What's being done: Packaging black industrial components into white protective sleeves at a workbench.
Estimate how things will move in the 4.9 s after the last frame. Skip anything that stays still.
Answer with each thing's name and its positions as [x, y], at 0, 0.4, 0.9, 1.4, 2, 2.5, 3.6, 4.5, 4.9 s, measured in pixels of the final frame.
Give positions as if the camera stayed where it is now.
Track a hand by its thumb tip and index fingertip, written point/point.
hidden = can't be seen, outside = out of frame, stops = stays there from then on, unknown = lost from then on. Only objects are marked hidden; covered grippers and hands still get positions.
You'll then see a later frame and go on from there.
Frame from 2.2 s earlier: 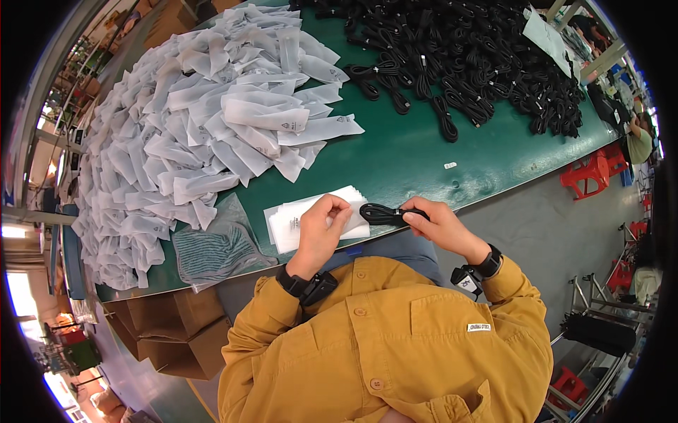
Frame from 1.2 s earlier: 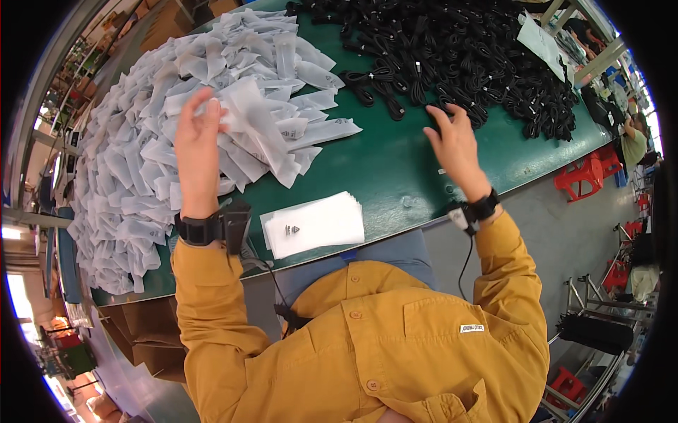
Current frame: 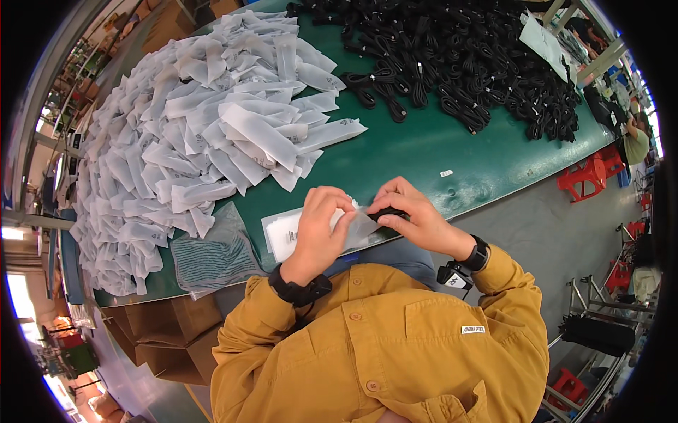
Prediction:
white protective sleeve: [337, 227] [267, 112] [258, 94] [253, 83] hidden hidden hidden hidden hidden
coiled black cable: hidden hidden hidden [413, 121] [389, 200] [380, 222] hidden hidden hidden
white protective sleeve: hidden [314, 229] [314, 229] [314, 229] [312, 227] [312, 227] [329, 182] hidden hidden
left hand: [351, 210]/[348, 210] [249, 109]/[237, 87] [293, 153]/[308, 129] [295, 139]/[304, 117] [358, 226]/[354, 221] [352, 224]/[348, 222] [329, 164]/[329, 166] [226, 255]/[222, 242] [215, 255]/[208, 244]
right hand: [381, 217]/[375, 205] [377, 115]/[374, 89] [376, 104]/[368, 81] [403, 117]/[397, 99] [391, 210]/[384, 187] [395, 226]/[380, 216] [358, 185]/[349, 176] [417, 150]/[416, 142] [427, 144]/[432, 131]

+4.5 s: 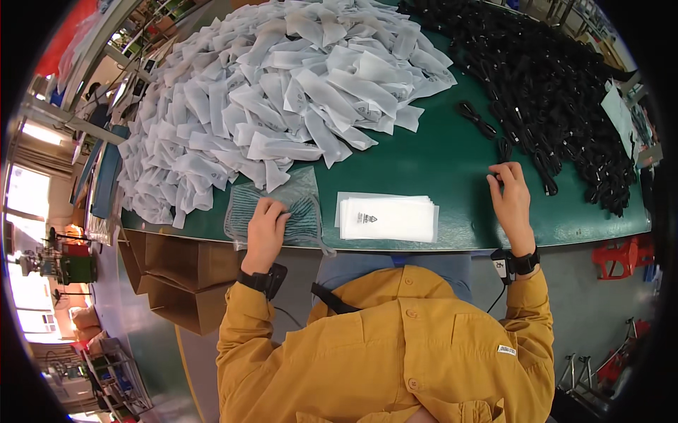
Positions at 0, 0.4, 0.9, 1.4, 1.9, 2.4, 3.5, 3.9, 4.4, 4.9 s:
coiled black cable: [503, 159] [503, 159] [501, 161] [474, 198] [443, 229] [446, 219] hidden hidden hidden hidden
white protective sleeve: [388, 219] [388, 219] [388, 219] [379, 214] [382, 209] [404, 219] [362, 125] [362, 125] [362, 125] hidden
coiled black cable: [477, 119] [477, 119] [477, 119] [477, 119] [477, 119] [477, 119] [470, 143] [450, 221] [444, 233] hidden
white protective sleeve: hidden hidden hidden hidden hidden hidden [376, 216] [375, 217] [395, 219] [378, 140]
left hand: [284, 216]/[284, 202] [273, 213]/[269, 200] [409, 229]/[410, 217] [416, 219]/[414, 216] [417, 219]/[416, 216] [422, 211]/[421, 207] [417, 229]/[416, 222] [409, 218]/[407, 216] [423, 225]/[423, 224] [368, 117]/[373, 115]
right hand: [495, 177]/[496, 170] [504, 175]/[512, 165] [500, 177]/[510, 167] [483, 209]/[484, 199] [450, 239]/[453, 227] [444, 225]/[445, 206] [479, 155]/[481, 147] [471, 232]/[467, 219] [455, 238]/[448, 226] [507, 169]/[512, 151]

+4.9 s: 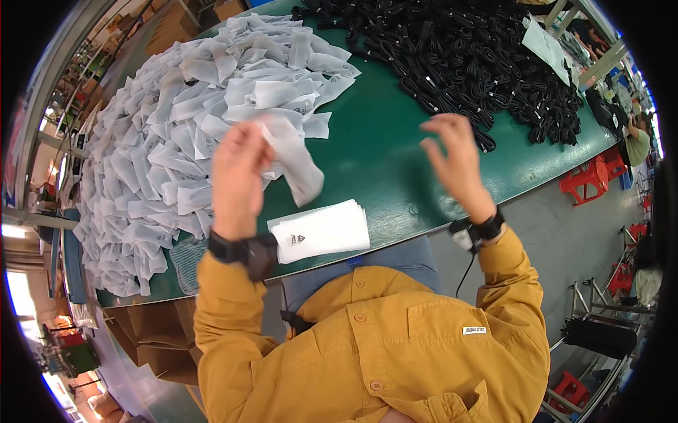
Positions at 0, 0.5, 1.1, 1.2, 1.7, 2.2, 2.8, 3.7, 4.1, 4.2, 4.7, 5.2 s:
white protective sleeve: [291, 159] [276, 134] [276, 134] [276, 134] [276, 134] [276, 134] [276, 134] hidden hidden hidden hidden hidden
coiled black cable: [480, 134] [447, 150] [388, 218] [390, 212] [390, 232] [375, 219] hidden hidden hidden hidden hidden hidden
white protective sleeve: [320, 231] [317, 229] [317, 229] [317, 228] [320, 224] [340, 228] [358, 218] [277, 138] stops
coiled black cable: hidden [471, 126] [471, 126] [471, 126] [471, 126] [471, 126] [471, 126] [431, 165] [390, 217] [388, 223] [386, 227] [366, 198]
white protective sleeve: hidden hidden hidden hidden hidden hidden hidden [318, 231] [318, 230] [318, 229] [324, 224] [347, 224]
left hand: [267, 144]/[274, 139] [360, 230]/[358, 226] [353, 224]/[352, 222] [353, 226]/[354, 224] [360, 233]/[360, 231] [356, 219]/[352, 216] [349, 187]/[351, 190] [360, 230]/[358, 225] [351, 224]/[350, 222] [350, 223]/[349, 221] [359, 228]/[359, 225] [349, 187]/[353, 189]
right hand: [432, 144]/[432, 125] [455, 156]/[457, 147] [407, 222]/[400, 211] [408, 221]/[401, 209] [395, 230]/[389, 220] [382, 230]/[374, 211] [373, 204]/[371, 198] [435, 179]/[433, 148] [404, 226]/[391, 203] [404, 229]/[390, 208] [390, 233]/[386, 223] [375, 208]/[376, 194]

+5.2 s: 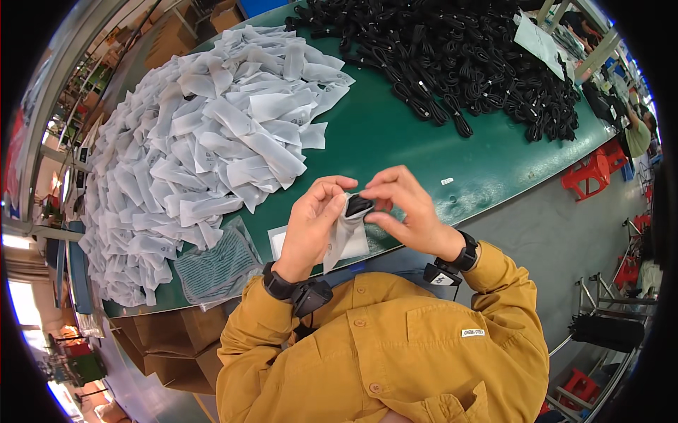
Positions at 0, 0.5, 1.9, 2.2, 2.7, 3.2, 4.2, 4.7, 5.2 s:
white protective sleeve: [342, 233] [320, 180] hidden hidden hidden hidden hidden hidden hidden
coiled black cable: hidden hidden [386, 173] [387, 201] [386, 227] [386, 239] hidden hidden hidden
white protective sleeve: hidden [324, 238] [314, 239] [315, 238] [315, 238] [321, 231] [242, 144] stops
coiled black cable: hidden hidden [360, 145] [364, 150] [364, 150] [364, 150] [373, 154] [384, 211] [387, 237]
left hand: [342, 196]/[347, 198] [293, 152]/[304, 150] [352, 244]/[349, 234] [355, 232]/[351, 228] [350, 233]/[348, 231] [360, 237]/[360, 237] [341, 227]/[339, 218] [348, 229]/[345, 227] [355, 236]/[354, 237]
right hand: [370, 215]/[369, 201] [399, 156]/[388, 160] [391, 179]/[386, 160] [390, 211]/[385, 187] [397, 234]/[387, 214] [386, 229]/[384, 216] [383, 171]/[379, 156] [407, 214]/[399, 207] [397, 224]/[390, 231]

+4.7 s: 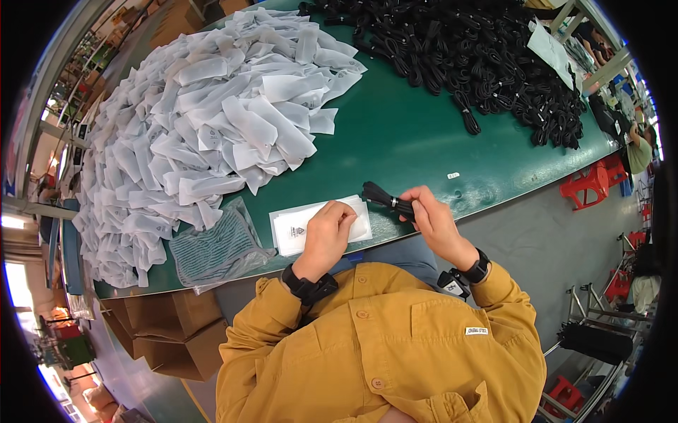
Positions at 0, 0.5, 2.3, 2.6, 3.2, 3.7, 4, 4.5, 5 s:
coiled black cable: [390, 201] [391, 228] hidden hidden hidden hidden hidden hidden hidden
coiled black cable: hidden hidden hidden hidden [410, 174] [385, 215] [389, 227] [387, 216] hidden
white protective sleeve: hidden hidden [317, 226] [317, 226] [317, 223] [318, 223] [319, 217] [331, 217] [264, 118]
left hand: [351, 217]/[349, 215] [359, 224]/[359, 225] [218, 258]/[208, 251] [220, 251]/[213, 252] [361, 225]/[359, 217] [351, 218]/[348, 215] [356, 222]/[356, 220] [358, 217]/[354, 213] [236, 129]/[236, 118]
right hand: [413, 205]/[405, 198] [402, 215]/[394, 221] [448, 96]/[458, 75] [411, 137]/[409, 104] [408, 191]/[412, 167] [399, 225]/[390, 203] [394, 236]/[387, 219] [379, 224]/[382, 205] [426, 175]/[426, 159]

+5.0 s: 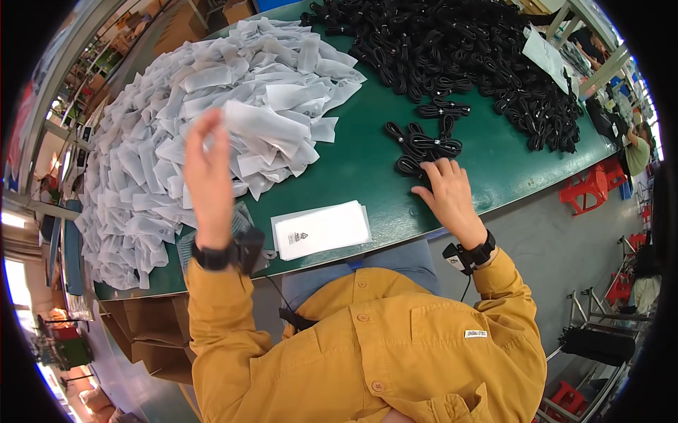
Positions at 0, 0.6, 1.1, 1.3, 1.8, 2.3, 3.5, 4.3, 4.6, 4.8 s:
white protective sleeve: [265, 125] [334, 138] stops
coiled black cable: [417, 171] [394, 206] [384, 229] [388, 234] hidden hidden hidden hidden hidden hidden
white protective sleeve: [321, 229] [321, 230] [319, 226] [325, 227] [357, 206] [280, 114] [280, 114] [280, 114] hidden hidden
coiled black cable: [436, 145] [436, 145] [436, 145] [436, 145] [436, 145] [439, 143] [375, 227] hidden hidden hidden
white protective sleeve: hidden hidden hidden hidden hidden [318, 229] [341, 233] [262, 138] [282, 117] [282, 117]
coiled black cable: [400, 139] [400, 139] [400, 139] [400, 139] [400, 139] [400, 139] [400, 139] [399, 140] [404, 145] [399, 162]
left hand: [238, 136]/[238, 126] [353, 223]/[349, 221] [352, 223]/[347, 222] [360, 228]/[356, 228] [336, 191]/[338, 193] [339, 220]/[337, 210] [356, 226]/[354, 224] [223, 123]/[223, 113] [339, 220]/[339, 213] [355, 227]/[354, 223]
right hand: [423, 181]/[422, 165] [402, 217]/[399, 196] [395, 234]/[384, 218] [387, 240]/[377, 226] [384, 215]/[378, 197] [438, 152]/[435, 135] [380, 229]/[374, 220] [397, 163]/[400, 140] [412, 160]/[413, 143] [412, 174]/[414, 163]

